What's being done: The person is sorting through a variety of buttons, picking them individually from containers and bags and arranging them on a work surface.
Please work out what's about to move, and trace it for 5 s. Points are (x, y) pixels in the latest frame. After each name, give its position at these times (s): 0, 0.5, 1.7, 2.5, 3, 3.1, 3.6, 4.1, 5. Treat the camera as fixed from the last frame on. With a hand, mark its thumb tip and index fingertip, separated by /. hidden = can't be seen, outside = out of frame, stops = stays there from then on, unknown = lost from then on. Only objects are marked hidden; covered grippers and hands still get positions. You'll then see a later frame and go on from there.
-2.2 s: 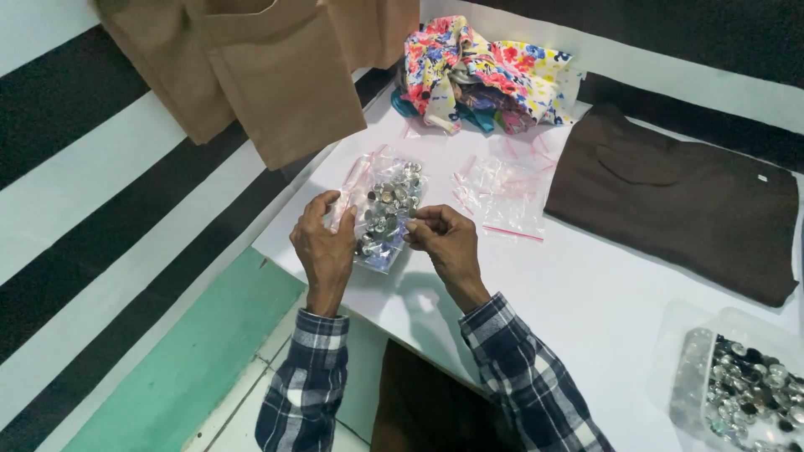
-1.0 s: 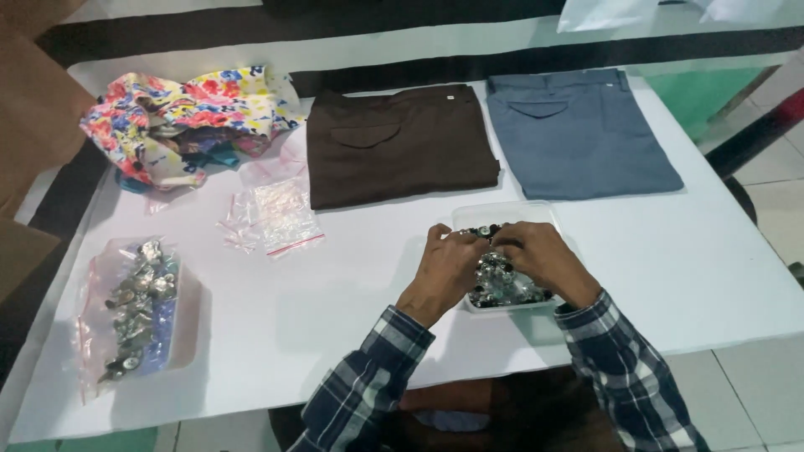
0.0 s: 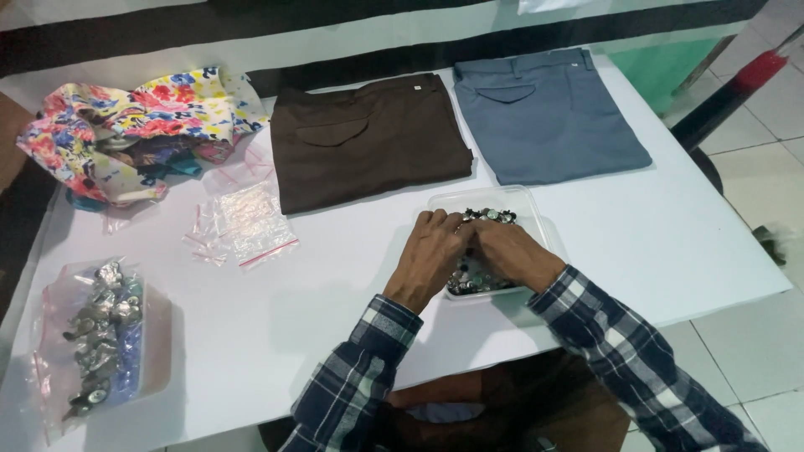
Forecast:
left hand: (456, 246)/(470, 234) (459, 243)/(472, 228) (460, 237)/(475, 225) (479, 234)/(482, 214) (472, 228)/(482, 221) (471, 226)/(483, 216) (469, 226)/(481, 211) (471, 222)/(480, 211) (470, 219)/(479, 209)
right hand: (481, 250)/(468, 244) (506, 242)/(492, 236) (510, 228)/(498, 226) (488, 225)/(481, 223) (506, 216)/(500, 218) (516, 232)/(514, 232) (502, 227)/(499, 233) (498, 227)/(486, 220) (502, 236)/(500, 234)

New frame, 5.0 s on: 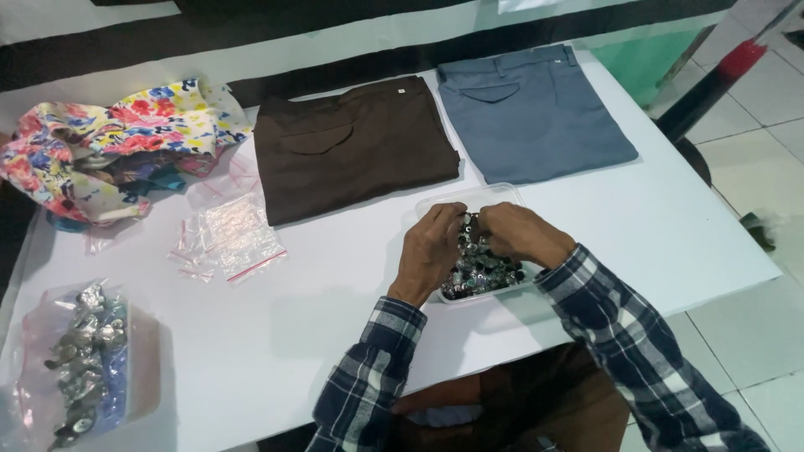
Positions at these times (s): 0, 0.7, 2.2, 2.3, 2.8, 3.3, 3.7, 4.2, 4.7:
left hand: (458, 221)/(466, 210) (454, 224)/(461, 213) (456, 225)/(461, 214) (455, 226)/(461, 215) (455, 226)/(461, 215) (466, 216)/(465, 201) (462, 228)/(456, 208) (355, 269)/(352, 254) (332, 274)/(337, 264)
right hand: (492, 236)/(489, 234) (487, 230)/(479, 226) (488, 234)/(479, 234) (488, 238)/(479, 235) (488, 243)/(485, 239) (484, 227)/(480, 210) (463, 232)/(459, 218) (362, 268)/(356, 257) (353, 264)/(348, 260)

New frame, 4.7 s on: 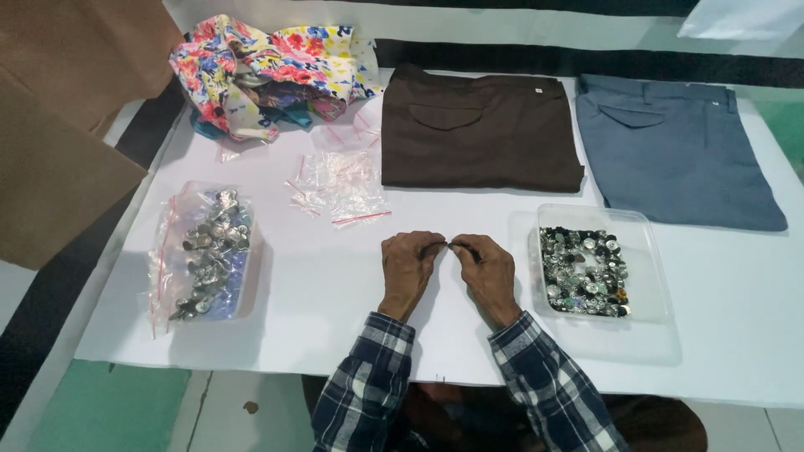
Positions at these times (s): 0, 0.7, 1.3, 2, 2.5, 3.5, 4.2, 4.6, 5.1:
left hand: (434, 249)/(443, 241) (452, 245)/(445, 227) (554, 263)/(572, 249) (563, 245)/(574, 240) (563, 239)/(580, 232) (581, 228)/(594, 223) (582, 230)/(591, 222) (593, 241)/(608, 231) (602, 243)/(610, 236)
right hand: (457, 246)/(454, 241) (482, 264)/(481, 245) (597, 255)/(591, 261) (611, 254)/(609, 247) (603, 252)/(606, 256) (598, 259)/(594, 263) (600, 255)/(597, 258) (609, 236)/(597, 231) (617, 239)/(604, 234)

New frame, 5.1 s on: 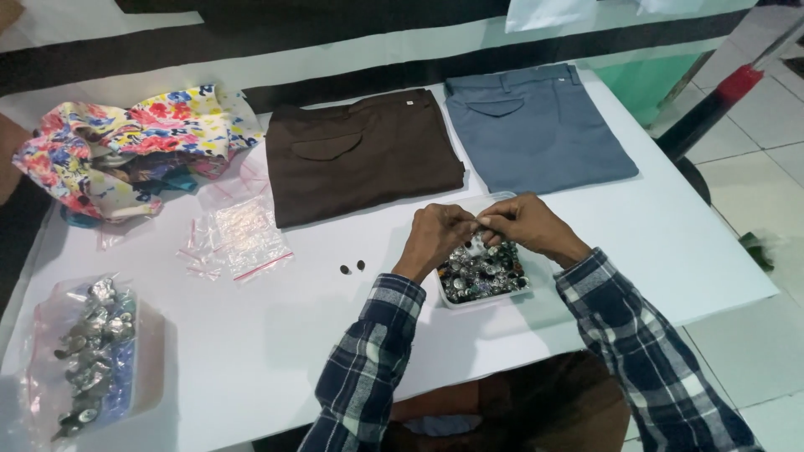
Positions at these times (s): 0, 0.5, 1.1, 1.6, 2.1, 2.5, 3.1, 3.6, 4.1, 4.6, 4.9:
left hand: (471, 228)/(477, 220) (455, 227)/(466, 215) (454, 229)/(467, 220) (453, 233)/(465, 224) (464, 222)/(473, 213) (369, 266)/(368, 249) (331, 277)/(333, 269) (336, 277)/(332, 268) (334, 277)/(330, 266) (336, 275)/(333, 263) (340, 280)/(334, 266)
right hand: (480, 221)/(471, 219) (481, 238)/(473, 235) (506, 221)/(496, 220) (489, 241)/(490, 240) (472, 222)/(467, 211) (380, 261)/(365, 254) (357, 273)/(357, 266) stops

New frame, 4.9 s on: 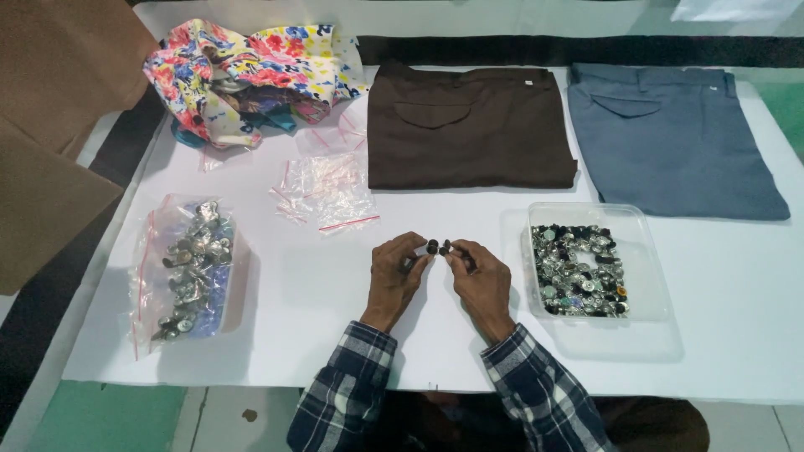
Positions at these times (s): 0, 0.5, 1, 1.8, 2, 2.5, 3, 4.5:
left hand: (430, 258)/(427, 243) (459, 254)/(449, 235) (568, 269)/(588, 252) (562, 258)/(579, 257) (564, 257)/(583, 254) (559, 242)/(580, 227) (559, 238)/(580, 227) (577, 238)/(589, 225)
right hand: (450, 257)/(453, 244) (465, 277)/(468, 255) (621, 249)/(612, 250) (611, 248)/(591, 250) (624, 260)/(616, 259) (624, 244)/(601, 243) (608, 264)/(600, 257) (606, 243)/(595, 241)

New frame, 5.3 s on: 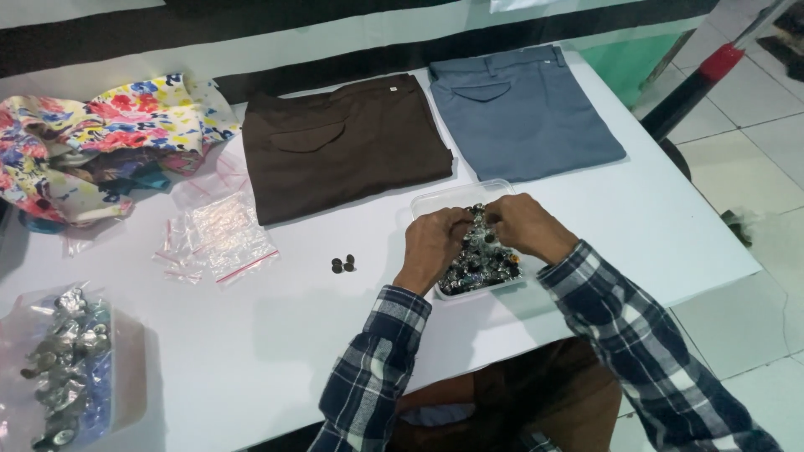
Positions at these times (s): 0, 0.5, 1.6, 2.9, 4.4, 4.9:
dark round button: hidden hidden hidden (467, 211) (335, 279) (334, 279)
dark round button: hidden hidden hidden (476, 212) (343, 277) (344, 277)
left hand: (462, 228)/(473, 218) (466, 232)/(472, 213) (457, 220)/(470, 210) (458, 215)/(465, 204) (329, 286)/(322, 273) (326, 282)/(320, 272)
right hand: (498, 225)/(490, 224) (482, 224)/(477, 221) (493, 223)/(476, 216) (482, 217)/(473, 202) (353, 281)/(352, 265) (353, 277)/(354, 266)

